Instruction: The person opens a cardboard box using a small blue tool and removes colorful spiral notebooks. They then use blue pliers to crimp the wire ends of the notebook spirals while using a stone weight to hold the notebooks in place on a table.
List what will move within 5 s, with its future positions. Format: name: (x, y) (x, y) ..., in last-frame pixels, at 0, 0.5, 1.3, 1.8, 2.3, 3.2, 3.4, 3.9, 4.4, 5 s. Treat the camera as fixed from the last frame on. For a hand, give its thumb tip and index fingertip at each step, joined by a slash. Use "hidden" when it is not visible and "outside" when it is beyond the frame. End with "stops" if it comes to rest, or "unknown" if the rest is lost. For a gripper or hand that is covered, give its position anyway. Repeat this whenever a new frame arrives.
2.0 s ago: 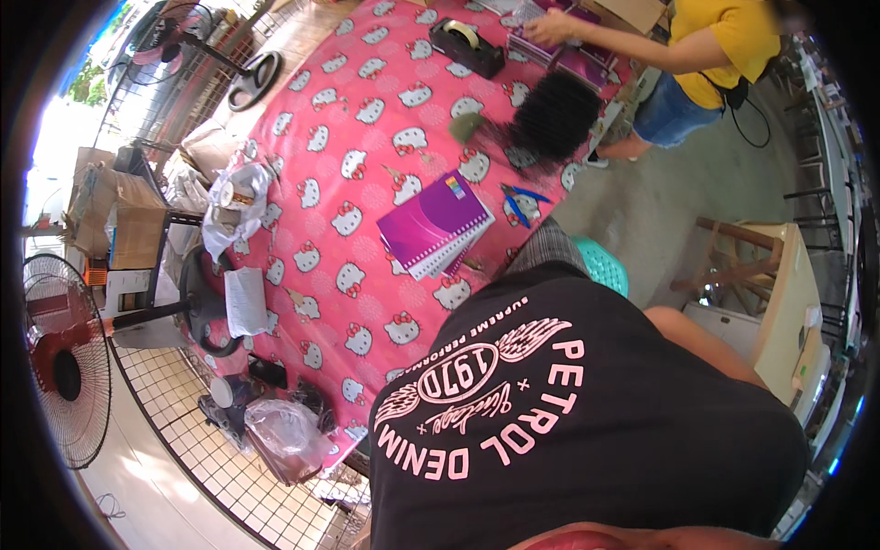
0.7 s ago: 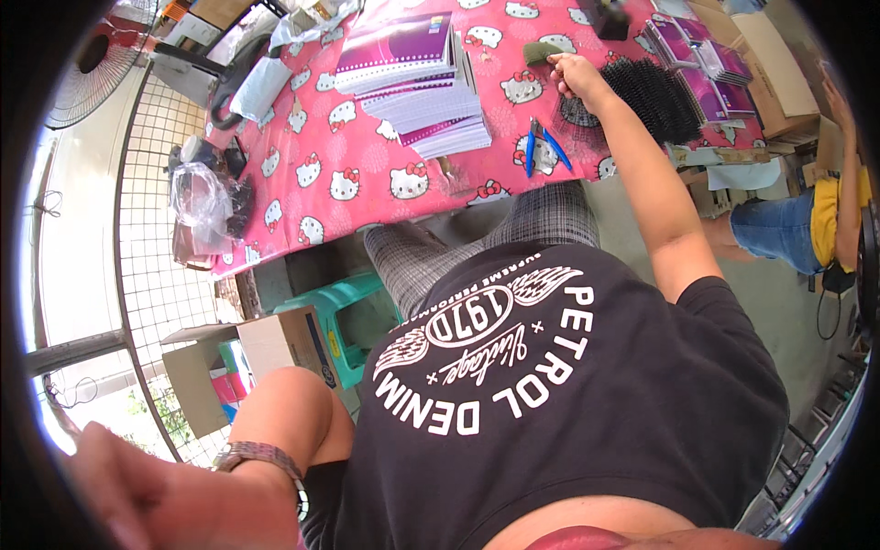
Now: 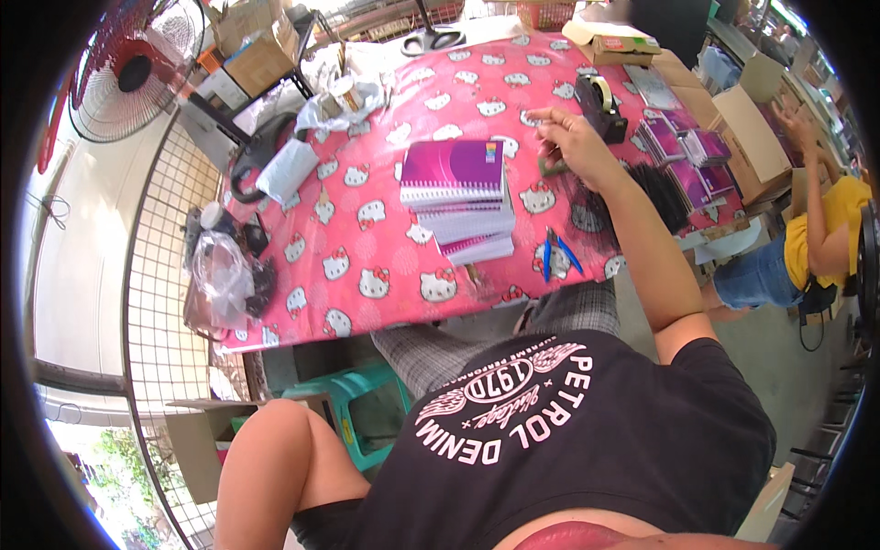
dark green rubber pad: (550, 166) hidden hidden hidden hidden hidden hidden hidden (523, 92) (484, 90)
purple notebook: (452, 164) (456, 163) (464, 149) (468, 151) (471, 149) (480, 156) (479, 154) (451, 160) (461, 155) (454, 158)
black spiral coil: (540, 131) (514, 127) (495, 124) (497, 130) (501, 131) (544, 151) (555, 152) (527, 147) (540, 130) (488, 131)
left hand: outside (453, 207)/(462, 175) (472, 145)/(463, 135) (475, 139)/(470, 134) (478, 144)/(474, 130) (486, 150)/(478, 140) (485, 151)/(477, 143) (466, 160)/(446, 142) (470, 153)/(447, 135) (434, 149)/(419, 136)
right hand: (542, 127)/(527, 117) (531, 131)/(519, 122) (508, 131)/(491, 116) (511, 140)/(492, 127) (510, 141)/(489, 126) (523, 159)/(534, 140) (531, 159)/(546, 145) (514, 180)/(526, 167) (524, 80)/(500, 107) (476, 87)/(463, 102)

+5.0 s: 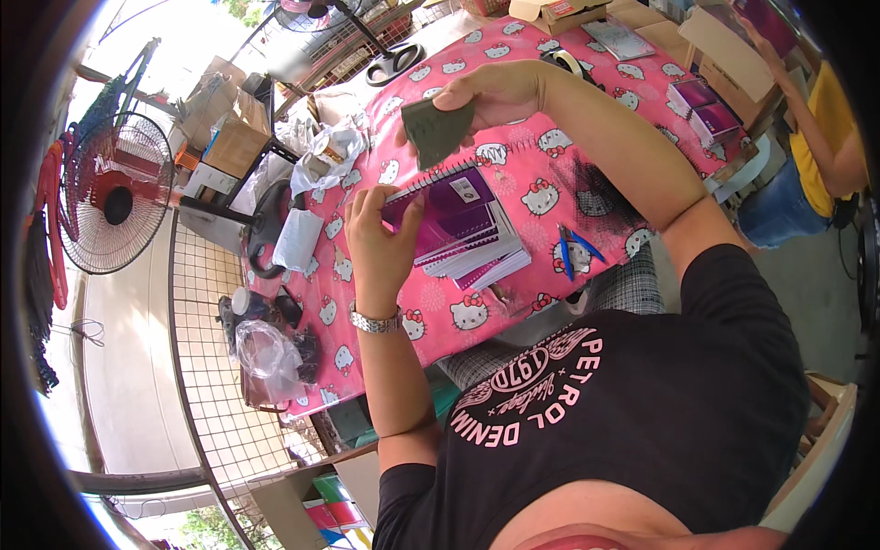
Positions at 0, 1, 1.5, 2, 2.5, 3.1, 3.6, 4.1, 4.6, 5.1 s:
dark green rubber pad: (437, 129) (529, 198) stops
blue-handled pliers: (572, 247) (572, 247) (572, 247) (572, 247) (561, 250) (449, 237) (499, 206) (564, 255) stops
purple notebook: (437, 201) (439, 188) (430, 201) (433, 201) (452, 175) (443, 178) (364, 224) (437, 303) stops
purple notebook: hidden (461, 218) (461, 218) (461, 218) (461, 218) (461, 218) (461, 218) (461, 218) (470, 198) (471, 186)
black spiral coil: (459, 165) (425, 169) (404, 185) (405, 184) (415, 155) (430, 163) (323, 225) hidden hidden hidden
left hand: (415, 200)/(396, 191) (398, 198)/(388, 191) (404, 198)/(396, 195) (409, 199)/(385, 190) (393, 190)/(400, 196) (401, 218)/(397, 199) (341, 262)/(331, 256) (381, 273)/(359, 270) (458, 241)/(464, 218) (445, 214)/(452, 200)
right hand: (429, 129)/(425, 144) (528, 147)/(529, 139) (414, 183)/(408, 172) (429, 195)/(408, 181) (551, 245)/(559, 221) (474, 258)/(443, 210) (499, 238)/(488, 194) (584, 181)/(589, 173) (571, 206)/(578, 170) (598, 143)/(596, 138)

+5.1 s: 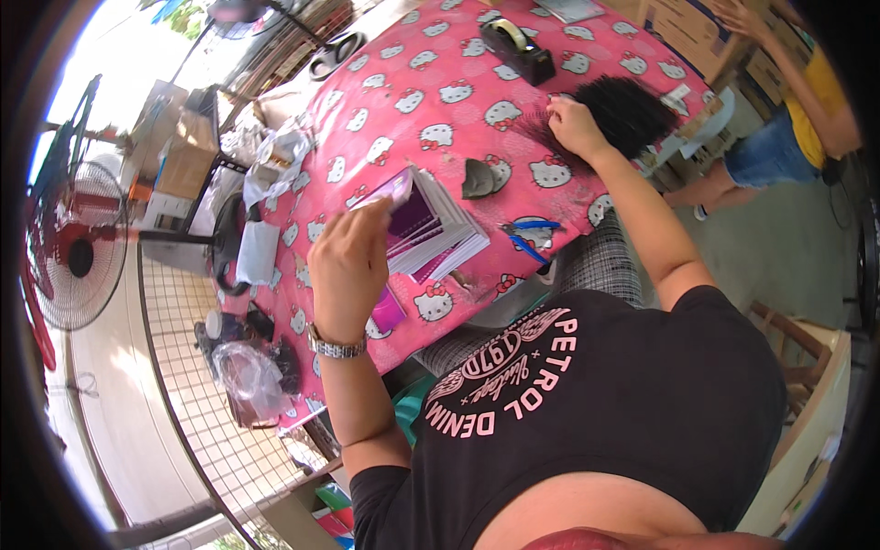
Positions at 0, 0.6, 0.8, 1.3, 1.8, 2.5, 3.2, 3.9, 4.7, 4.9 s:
dark green rubber pad: (478, 179) (478, 179) (478, 179) (478, 179) (390, 164) (347, 171) (334, 190) (489, 172) stops
blue-handled pliers: (524, 234) (524, 234) (524, 234) (524, 234) (524, 234) (524, 234) (524, 234) (472, 211) (398, 225) (518, 210)
purple notebook: (385, 199) (361, 215) (361, 217) (375, 216) (371, 217) (361, 224) (354, 231) (348, 185) (280, 220) (304, 299)
black spiral coil: (539, 114) (401, 167) (399, 177) (452, 169) (437, 177) (396, 180) (365, 198) (360, 167) (289, 206) hidden
left hand: (379, 222)/(384, 206) (374, 198)/(370, 185) (376, 203)/(371, 188) (388, 206)/(382, 193) (391, 208)/(355, 201) (346, 229)/(330, 213) (339, 227)/(324, 218) (347, 219)/(334, 213) (292, 270)/(279, 263) (297, 297)/(296, 294)
right hand: (544, 114)/(540, 109) (413, 161)/(392, 160) (419, 169)/(391, 176) (426, 154)/(416, 144) (394, 144)/(365, 159) (366, 159)/(342, 166) (334, 163)/(325, 177) (483, 236)/(474, 189) (426, 233)/(404, 206) (510, 220)/(508, 200)

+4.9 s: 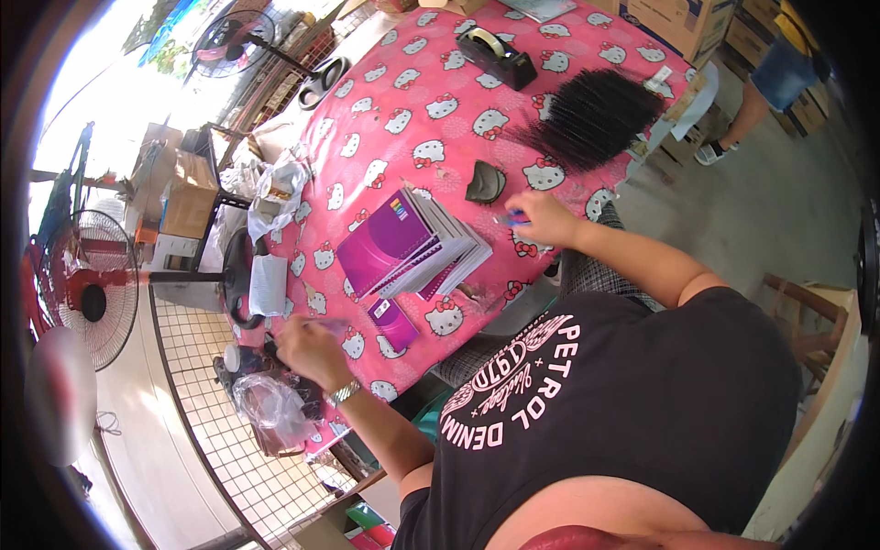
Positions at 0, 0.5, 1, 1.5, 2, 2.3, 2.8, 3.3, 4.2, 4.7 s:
dark green rubber pad: (485, 181) (485, 181) (485, 181) (485, 181) (485, 181) (485, 181) (384, 190) (349, 188) (481, 197) (481, 197)
blue-handled pliers: (513, 219) (522, 238) (522, 238) (522, 238) (522, 238) (522, 238) (522, 238) (522, 238) (522, 238) (405, 261)
purple notebook: (314, 329) (390, 343) stops
purple notebook: (386, 242) (386, 242) (372, 243) (373, 238) (366, 239) (373, 231) (366, 248) (363, 252) (350, 230) (353, 233)
black spiral coil: hidden hidden (507, 118) (397, 200) (403, 201) (450, 172) (438, 190) (401, 202) (353, 194) (359, 196)
left hand: (307, 327)/(307, 323) (342, 272)/(325, 259) (392, 265)/(391, 245) (367, 235)/(358, 225) (381, 231)/(367, 217) (390, 233)/(375, 213) (385, 233)/(354, 236) (359, 243)/(335, 239) (327, 240)/(323, 239) (327, 250)/(327, 248)
right hand: (508, 228)/(504, 209) (541, 129)/(542, 126) (505, 105)/(497, 102) (406, 200)/(385, 196) (401, 205)/(376, 201) (418, 169)/(407, 160) (377, 192)/(361, 200) (362, 195)/(339, 203) (492, 226)/(471, 190) (430, 263)/(403, 220)

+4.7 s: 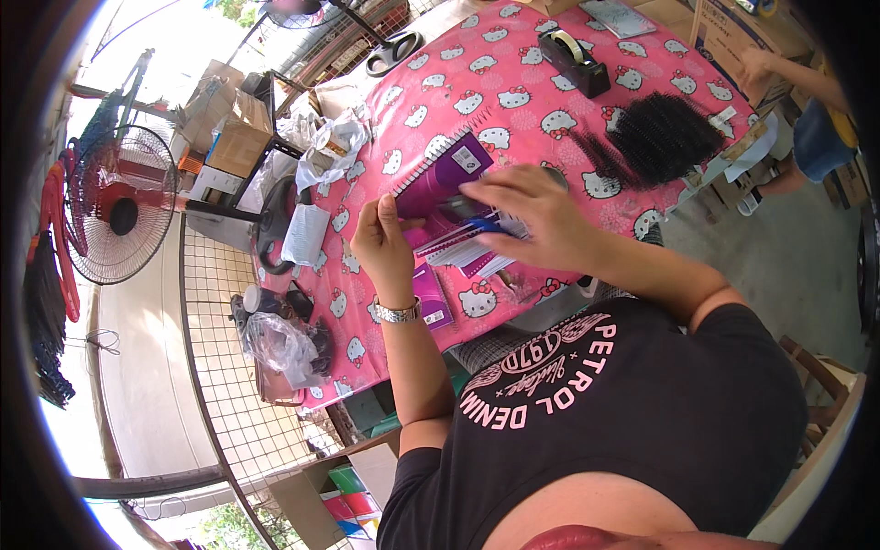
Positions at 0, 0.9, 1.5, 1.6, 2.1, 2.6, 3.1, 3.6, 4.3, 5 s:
blue-handled pliers: (477, 220) (432, 254) (575, 245) stops
purple notebook: (440, 179) (396, 171) (420, 293) (419, 302) (439, 298) stops
purple notebook: (437, 228) (437, 228) (437, 228) (437, 228) (437, 228) (449, 190) (452, 197) (455, 187) stops
black spiral coil: (437, 154) (396, 159) hidden hidden hidden hidden hidden hidden hidden hidden
black spiral coil: hidden hidden hidden hidden hidden (500, 142) (494, 153) (510, 203) hidden hidden
left hand: (394, 197)/(393, 195) (375, 218)/(367, 209) (388, 307)/(384, 304) (404, 319)/(395, 317) (462, 233)/(463, 215) (442, 213)/(449, 204) (465, 227)/(466, 210) (444, 215)/(449, 194) (441, 204)/(439, 174) (435, 176)/(434, 161)
right hand: (495, 231)/(481, 183) (435, 252)/(420, 229) (572, 205)/(577, 194) (582, 167)/(589, 161) (589, 116)/(582, 104) (503, 161)/(485, 148) (500, 170)/(486, 161) (507, 197)/(500, 180) (468, 206)/(487, 183) (477, 182)/(482, 136)

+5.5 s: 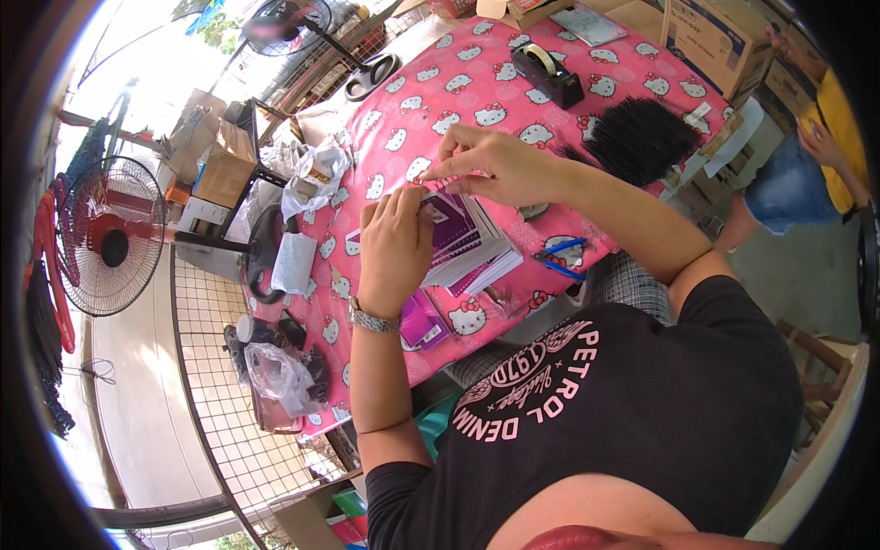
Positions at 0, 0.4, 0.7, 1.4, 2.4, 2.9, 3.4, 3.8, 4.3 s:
dark green rubber pad: (533, 209) (511, 198) (491, 189) (447, 170) (406, 171) (429, 164) (515, 205) stops
blue-handled pliers: (555, 256) (555, 256) (555, 256) (555, 256) (555, 256) (555, 256) (548, 259) (423, 248) (389, 247)
purple notebook: (425, 216) (425, 218) (426, 223) (425, 219) (426, 213) (423, 211) (431, 195) (426, 193) (430, 185)
black spiral coil: (443, 180) (488, 128) (433, 202) (493, 155) (415, 190) (409, 192) (416, 179) stops
left hand: (424, 207)/(422, 195) (426, 204)/(424, 194) (430, 213)/(422, 194) (423, 211)/(400, 205) (401, 213)/(384, 206) (394, 211)/(380, 204) (387, 207)/(379, 196) (386, 210)/(378, 202) (388, 223)/(380, 210)
right hand: (451, 189)/(429, 182) (452, 191)/(432, 186) (443, 196)/(422, 166) (446, 168)/(427, 180) (406, 158)/(380, 174) (428, 173)/(423, 174) (555, 265)/(551, 234) (462, 246)/(444, 206) (422, 248)/(403, 219)

